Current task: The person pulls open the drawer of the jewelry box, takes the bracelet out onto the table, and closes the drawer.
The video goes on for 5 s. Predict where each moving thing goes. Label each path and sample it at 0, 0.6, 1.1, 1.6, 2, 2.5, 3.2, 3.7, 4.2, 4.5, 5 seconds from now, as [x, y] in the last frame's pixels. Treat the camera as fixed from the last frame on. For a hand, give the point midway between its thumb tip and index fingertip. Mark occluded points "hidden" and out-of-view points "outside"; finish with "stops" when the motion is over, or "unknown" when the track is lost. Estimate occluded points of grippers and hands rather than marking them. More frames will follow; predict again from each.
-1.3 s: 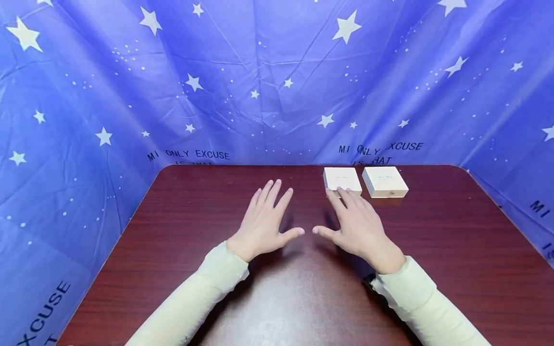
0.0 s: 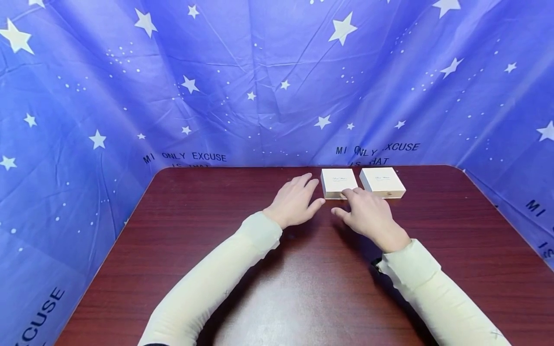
left hand: [327, 190] [333, 184] [338, 180] [338, 179] [337, 177] [337, 178] [337, 182] [334, 190] stops
right hand: [346, 204] [351, 201] [356, 195] [354, 201] stops

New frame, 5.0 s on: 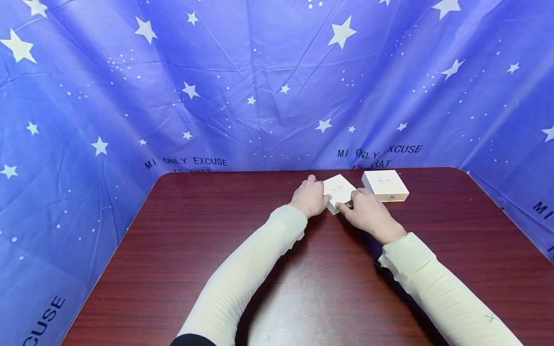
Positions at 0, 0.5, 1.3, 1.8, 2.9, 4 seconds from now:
white jewelry box with drawer: [338, 192] [337, 194] [336, 195] [335, 196] [331, 198] [327, 199]
left hand: [332, 193] [330, 194] [329, 196] [328, 196] [324, 200] [320, 202]

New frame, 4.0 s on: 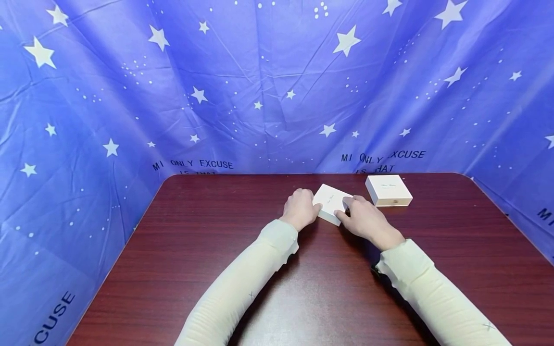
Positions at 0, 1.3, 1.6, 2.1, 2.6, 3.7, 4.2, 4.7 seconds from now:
white jewelry box with drawer: [331, 203] [325, 205] [324, 206] [321, 207] [320, 208] [316, 209] stops
left hand: [323, 206] [317, 209] [316, 211] [314, 212] [312, 212] [309, 213] stops
right hand: [349, 210] [342, 208] [341, 209] [339, 209] [337, 210] [334, 211] stops

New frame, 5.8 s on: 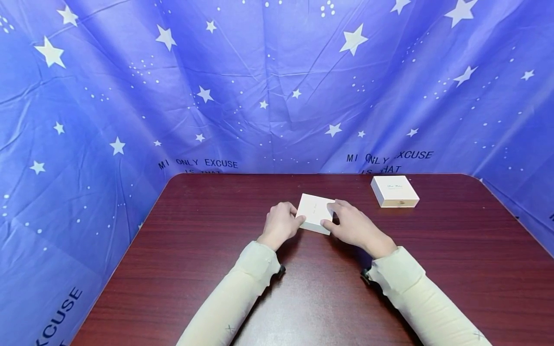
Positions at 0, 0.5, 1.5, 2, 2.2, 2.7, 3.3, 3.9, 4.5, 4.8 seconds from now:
white jewelry box with drawer: [315, 212] [313, 213] [312, 214] [310, 214] [309, 214] [305, 215] [302, 216] [298, 217] stops
left hand: [308, 216] [307, 217] [306, 218] [304, 219] [302, 220] [299, 221] [295, 222] [292, 224] stops

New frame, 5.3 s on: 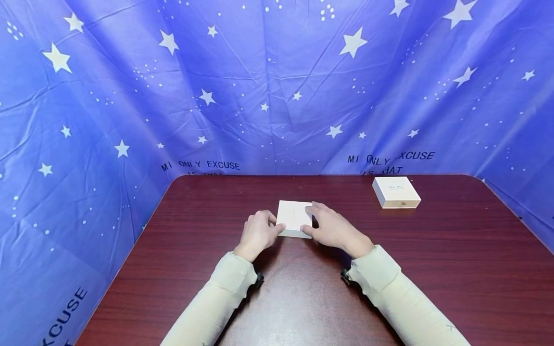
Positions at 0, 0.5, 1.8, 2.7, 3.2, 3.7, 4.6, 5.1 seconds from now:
left hand: [287, 226] [286, 226] [279, 227] [277, 228] [276, 225] [276, 220] [279, 225] [279, 227]

